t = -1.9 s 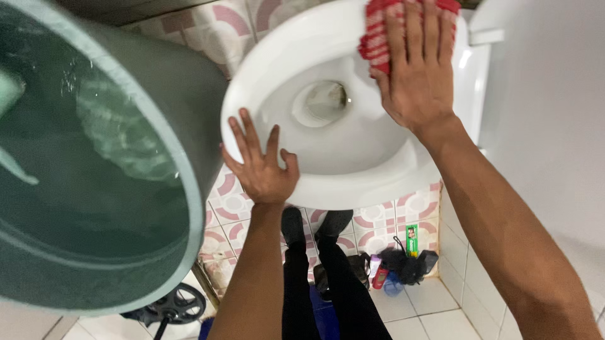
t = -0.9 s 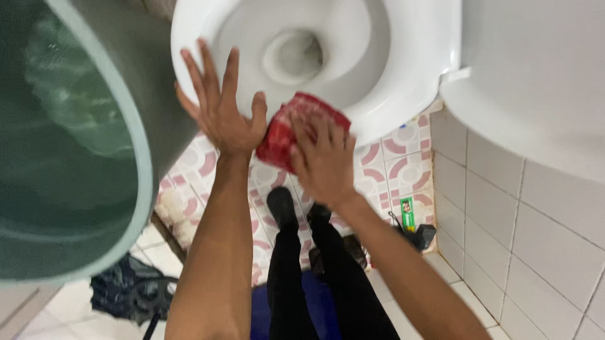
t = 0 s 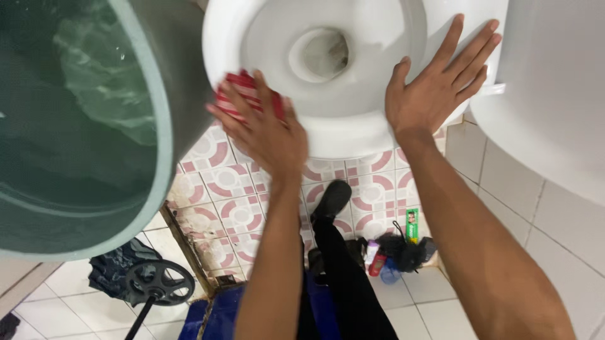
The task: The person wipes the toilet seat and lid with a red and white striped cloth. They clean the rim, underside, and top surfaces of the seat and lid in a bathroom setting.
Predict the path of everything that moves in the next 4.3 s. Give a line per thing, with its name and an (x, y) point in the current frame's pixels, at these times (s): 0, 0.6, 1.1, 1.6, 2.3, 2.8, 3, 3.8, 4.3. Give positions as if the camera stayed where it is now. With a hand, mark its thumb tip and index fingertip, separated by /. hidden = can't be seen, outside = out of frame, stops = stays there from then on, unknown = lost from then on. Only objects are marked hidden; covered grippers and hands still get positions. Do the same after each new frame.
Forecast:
red and white striped cloth: (248, 100) outside outside (220, 44) outside outside (245, 17) (335, 121) (327, 119)
left hand: (285, 97)/(255, 71) outside outside (252, 56)/(222, 19) outside outside (293, 27)/outside (351, 139)/(355, 94) (270, 39)/outside
right hand: (410, 73)/(463, 23) (406, 74)/(468, 26) (403, 80)/(458, 24) (402, 84)/(444, 29) (411, 79)/(459, 23) (435, 78)/(461, 55) (430, 110)/(455, 90) (339, 151)/(370, 134) (311, 135)/(341, 113)

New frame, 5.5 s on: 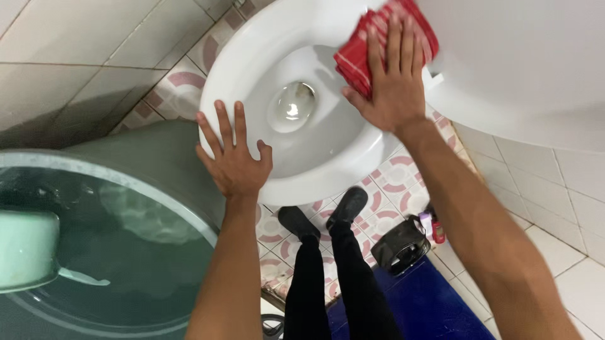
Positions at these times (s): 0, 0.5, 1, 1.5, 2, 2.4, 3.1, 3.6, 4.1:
red and white striped cloth: (386, 47) (239, 40) (354, 9) (386, 136) (398, 108) (397, 104) (397, 67) (307, 14) (314, 22)
right hand: (347, 92)/(379, 33) (213, 89)/(212, 45) (349, 47)/(339, 5) (359, 163)/(366, 130) (365, 123)/(390, 83) (365, 119)/(387, 77) (361, 84)/(377, 30) (262, 43)/(260, 2) (274, 58)/(270, 7)

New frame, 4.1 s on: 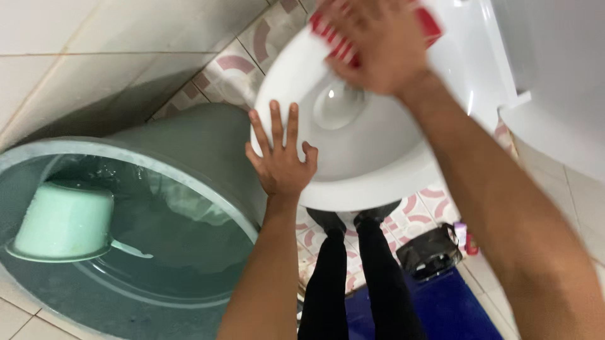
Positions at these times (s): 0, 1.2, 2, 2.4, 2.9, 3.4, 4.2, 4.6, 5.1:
red and white striped cloth: (373, 26) (464, 110) (457, 59) (388, 18) (305, 49) (453, 55) (450, 127) (450, 123) (437, 120)
left hand: (300, 144)/(292, 104) (291, 144)/(280, 107) (295, 145)/(285, 105) (289, 145)/(280, 103) (292, 145)/(283, 107) (292, 144)/(280, 104) (288, 150)/(276, 108) (290, 151)/(279, 109) (288, 145)/(271, 105)
right hand: (327, 62)/(329, 8) (416, 122)/(464, 82) (407, 71)/(438, 25) (342, 54)/outside (277, 105)/(254, 58) (411, 75)/(425, 27) (402, 125)/(462, 96) (406, 116)/(468, 91) (393, 119)/(454, 89)

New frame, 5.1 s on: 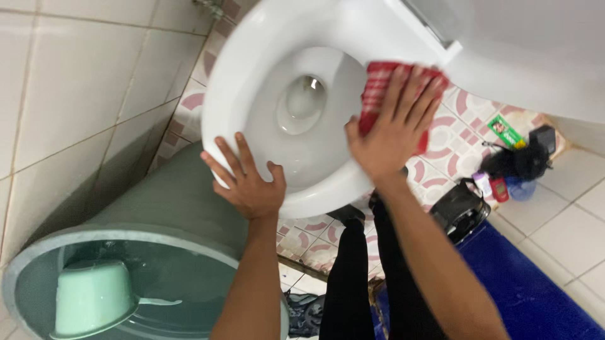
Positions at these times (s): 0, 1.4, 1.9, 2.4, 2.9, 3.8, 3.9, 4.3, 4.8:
red and white striped cloth: (399, 104) (219, 157) (245, 194) (219, 162) (229, 43) (216, 116) (215, 123) (210, 150) (231, 58)
left hand: (266, 165)/(235, 135) (250, 159)/(219, 146) (266, 190)/(232, 199) (216, 153)/(184, 155) (255, 0)/outside unknown
right hand: (358, 113)/(404, 70) (210, 131)/(198, 113) (357, 91)/(353, 36) (359, 87)/(345, 40) (356, 84)/(336, 43) (361, 79)/(338, 41) (358, 81)/(337, 42) stops

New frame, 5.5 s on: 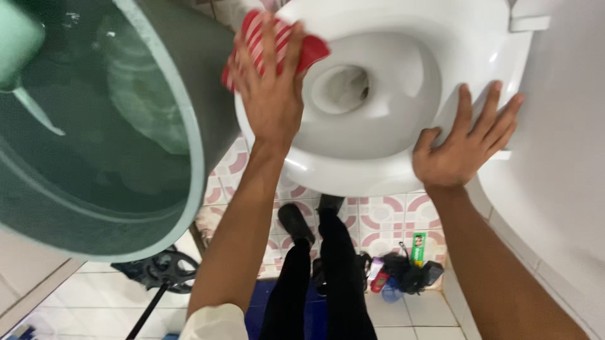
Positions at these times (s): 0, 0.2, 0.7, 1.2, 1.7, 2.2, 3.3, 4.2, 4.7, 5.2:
red and white striped cloth: (272, 52) (266, 82) outside (299, 28) (272, 66) (392, 7) outside outside (278, 46) (340, 11)
left hand: (304, 73)/(301, 30) (299, 90)/(267, 56) (480, 31)/outside (329, 46)/(324, 2) (322, 51)/(280, 15) (428, 36)/outside (459, 19)/outside outside (296, 51)/(286, 8) (378, 21)/outside

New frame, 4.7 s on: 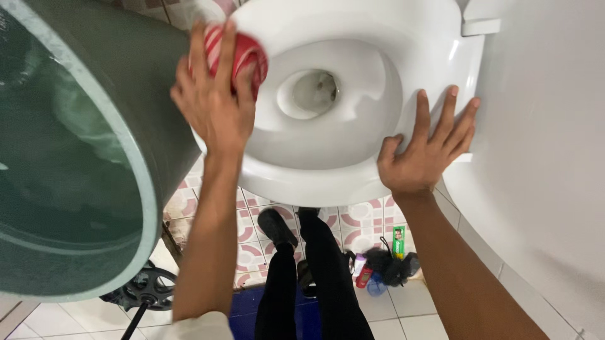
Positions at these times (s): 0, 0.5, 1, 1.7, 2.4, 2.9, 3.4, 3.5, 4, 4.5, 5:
red and white striped cloth: (229, 61) (294, 20) (246, 47) (230, 56) (382, 12) (220, 92) (373, 8) (397, 15) (218, 102) (301, 183) (343, 184)
left hand: (250, 65)/(231, 21) (335, 29)/outside (278, 27)/outside (264, 58)/(246, 16) (421, 29)/outside (237, 91)/(210, 60) (423, 30)/outside (440, 46)/(461, 1) (238, 113)/(223, 78) (336, 188)/(329, 161) (261, 147)/(236, 119)
right hand: (403, 140)/(426, 92) (400, 140)/(425, 94) (405, 138)/(428, 94) (401, 142)/(422, 98) (404, 142)/(424, 97) (402, 142)/(428, 95) (400, 141)/(427, 95) (397, 141)/(425, 96) (392, 143)/(409, 97) (388, 150)/(407, 111) (322, 199)/(332, 168)

